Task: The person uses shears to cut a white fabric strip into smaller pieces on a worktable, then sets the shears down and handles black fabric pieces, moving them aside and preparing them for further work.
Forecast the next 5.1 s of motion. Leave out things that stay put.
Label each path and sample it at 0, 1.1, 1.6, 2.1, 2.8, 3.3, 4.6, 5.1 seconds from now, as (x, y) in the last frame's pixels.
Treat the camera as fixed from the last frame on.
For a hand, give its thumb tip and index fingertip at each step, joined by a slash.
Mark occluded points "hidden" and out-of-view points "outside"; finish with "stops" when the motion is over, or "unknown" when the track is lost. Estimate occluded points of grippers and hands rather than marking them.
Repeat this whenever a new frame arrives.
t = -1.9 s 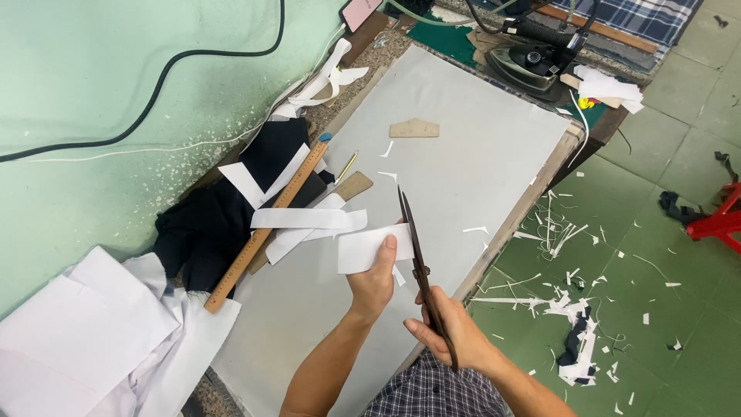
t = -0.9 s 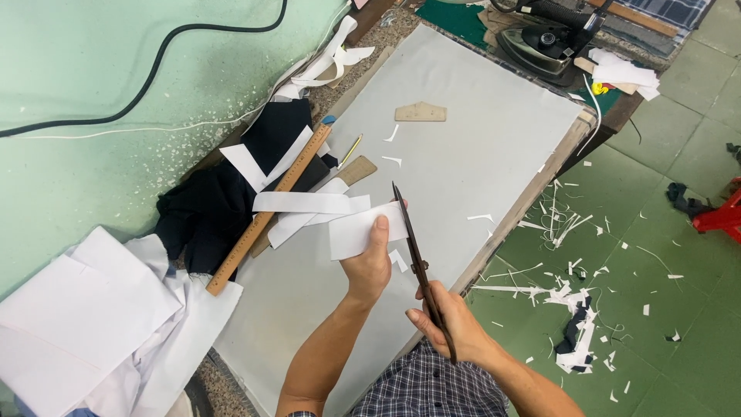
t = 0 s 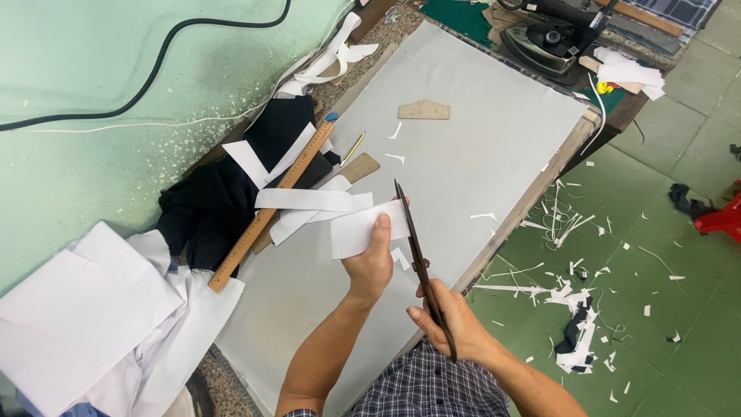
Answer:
large dark tailor's shears: (421, 269) (428, 262) (428, 261) (427, 262) (428, 261) (431, 260) stops
white fabric strip: (367, 229) (378, 237) (377, 238) (377, 238) (374, 234) (374, 229) (376, 215) (375, 212)
left hand: (385, 216)/(390, 201) (401, 225)/(407, 211) (401, 228)/(403, 209) (400, 229)/(406, 210) (400, 227)/(404, 213) (401, 227)/(401, 229) stops
right hand: (410, 309)/(416, 302) (412, 322)/(413, 279) (412, 313)/(417, 291) (412, 309)/(420, 290) (416, 307)/(423, 292) (421, 305)/(428, 290) (425, 306)/(435, 295) (428, 307)/(436, 296)

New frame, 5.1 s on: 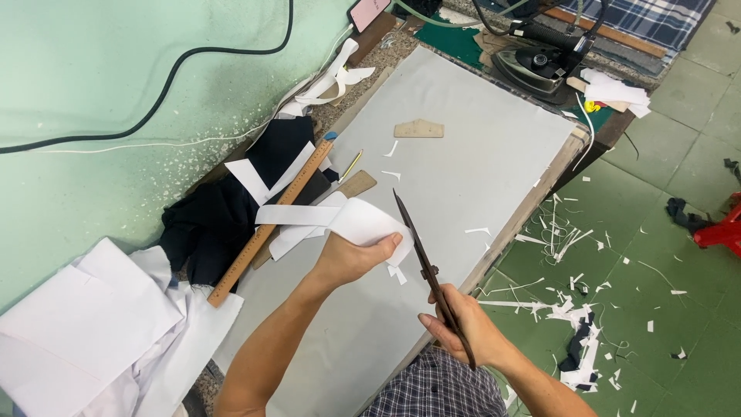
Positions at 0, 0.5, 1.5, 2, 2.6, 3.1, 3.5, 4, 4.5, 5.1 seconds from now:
large dark tailor's shears: (430, 275) (430, 278) (420, 275) (416, 272) (408, 264) (463, 255) (581, 259) (552, 264) (444, 312) (464, 375)
white fabric strip: (368, 225) (368, 223) (361, 215) (356, 213) (350, 209) (328, 275) (456, 233) (376, 187) (336, 275) (341, 287)
left hand: (398, 239)/(395, 238) (396, 241)/(389, 237) (384, 234)/(381, 231) (379, 230)/(376, 226) (371, 224)/(368, 222) (346, 262)/(331, 251) (499, 222)/(491, 201) (388, 187)/(389, 189) (353, 301)/(336, 290) (372, 320)/(358, 299)
right hand: (421, 318)/(429, 307) (422, 320)/(432, 312) (419, 317)/(428, 311) (415, 313)/(426, 308) (408, 302)/(417, 303) (467, 290)/(468, 295) (562, 288)/(555, 284) (541, 301)/(536, 298) (455, 350)/(460, 344) outside/(485, 410)

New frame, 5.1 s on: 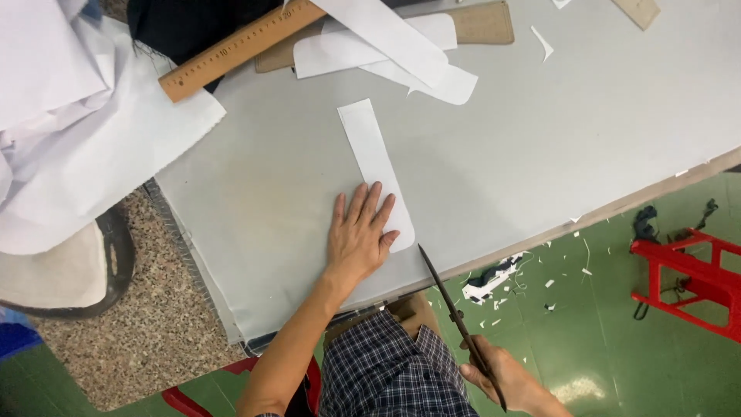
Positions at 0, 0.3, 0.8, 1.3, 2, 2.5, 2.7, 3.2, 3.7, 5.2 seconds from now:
large dark tailor's shears: (456, 317) (439, 312) (432, 300) (433, 303) (434, 304) (434, 303) (434, 303) (435, 305) (433, 299) (596, 272)
white fabric strip: (375, 168) (373, 169) (372, 164) (371, 165) (370, 164) (370, 164) (371, 164) (370, 165) (371, 164) (385, 188)
left hand: (398, 229)/(392, 195) (396, 228)/(394, 194) (396, 227)/(392, 193) (395, 226)/(392, 193) (396, 226)/(392, 192) (396, 226)/(392, 192) (396, 226)/(393, 192) (396, 226)/(393, 193) (394, 226)/(393, 193) (382, 132)/(376, 127)
right hand: (459, 366)/(460, 354) (438, 356)/(436, 354) (423, 340)/(425, 341) (424, 342)/(426, 342) (425, 341)/(431, 346) (425, 342)/(429, 342) (425, 341)/(430, 344) (427, 342)/(433, 351) (424, 338)/(428, 339) (557, 303)/(559, 297)

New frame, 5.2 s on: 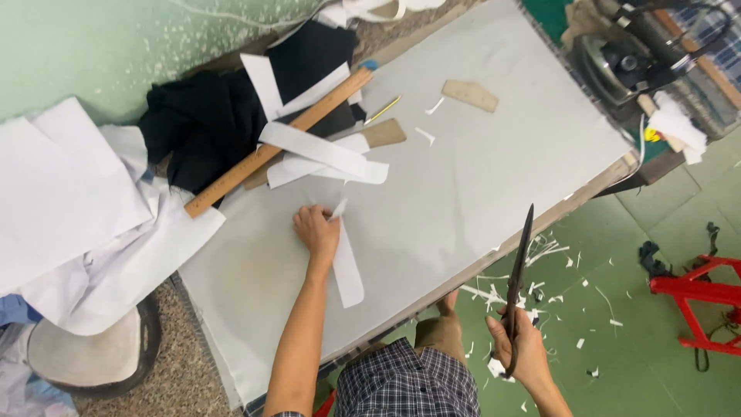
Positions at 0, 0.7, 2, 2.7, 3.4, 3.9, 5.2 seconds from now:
large dark tailor's shears: (515, 287) (528, 161) (435, 203) (431, 203) (430, 193) stops
white fabric strip: (345, 257) (478, 204) (396, 150) (397, 150) (398, 163) stops
left hand: (334, 217)/(329, 215) (486, 194)/(485, 193) (397, 147)/(394, 184) (399, 147)/(403, 170) (401, 158)/(398, 193) (402, 162)/(399, 196) (400, 162)/(385, 202)
right hand: (491, 320)/(498, 317) (492, 223)/(506, 194) (436, 253)/(433, 238) (433, 246)/(433, 236) (431, 262)/(418, 220) (427, 257)/(421, 228) (430, 250)/(431, 233)

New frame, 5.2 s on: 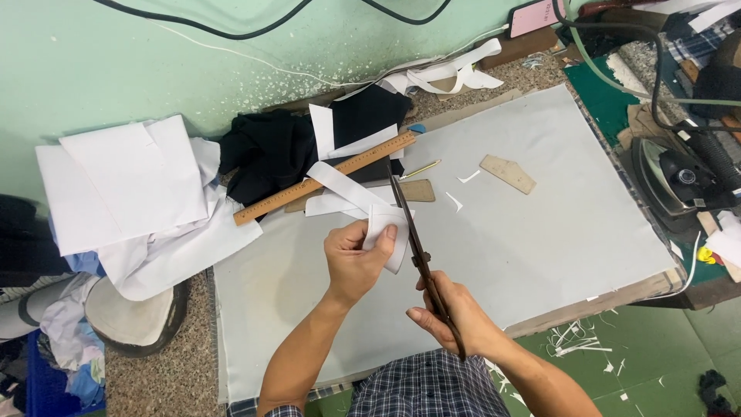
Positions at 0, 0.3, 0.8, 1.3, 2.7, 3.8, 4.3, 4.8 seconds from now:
large dark tailor's shears: (421, 261) (422, 261) (422, 262) (422, 262) (420, 266) (419, 267) (431, 219) (406, 249)
white fabric strip: (389, 233) (388, 233) (386, 232) (384, 230) (372, 231) (367, 233) (389, 246) (373, 258)
left hand: (393, 228)/(371, 258) (392, 230)/(363, 257) (391, 229)/(357, 253) (388, 229)/(353, 247) (382, 230)/(357, 242) (377, 233)/(360, 244) (374, 225)/(396, 231) (360, 234)/(365, 231)
right hand: (410, 311)/(418, 294) (411, 312)/(419, 293) (413, 310)/(421, 295) (414, 309)/(423, 296) (416, 311)/(426, 301) (418, 312)/(429, 304) (406, 279)/(419, 254) (410, 306)/(403, 291)

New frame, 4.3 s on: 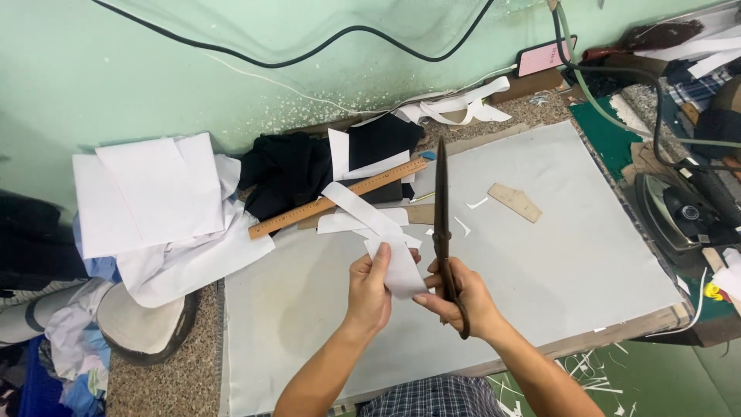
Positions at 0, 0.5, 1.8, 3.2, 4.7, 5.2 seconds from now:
large dark tailor's shears: (442, 241) (416, 269) (406, 298) (547, 229) (546, 234) (524, 234)
white fabric strip: (399, 266) (384, 278) (362, 255) (372, 281) stops
white fabric strip: (367, 213) (367, 213) (367, 213) (372, 222) (384, 244) (326, 269)
white fabric strip: (351, 221) (351, 221) (351, 221) (351, 221) (368, 242) (360, 243)
left hand: (388, 244)/(409, 251) (375, 251)/(380, 249) (363, 237)/(369, 233) (370, 221)/(378, 208) (391, 249)/(392, 242) (310, 258)/(316, 257)
right hand: (416, 299)/(430, 274) (421, 324)/(413, 310) (414, 347)/(416, 332) (531, 267)/(549, 251) (526, 270)/(543, 261) (361, 310)/(368, 294)

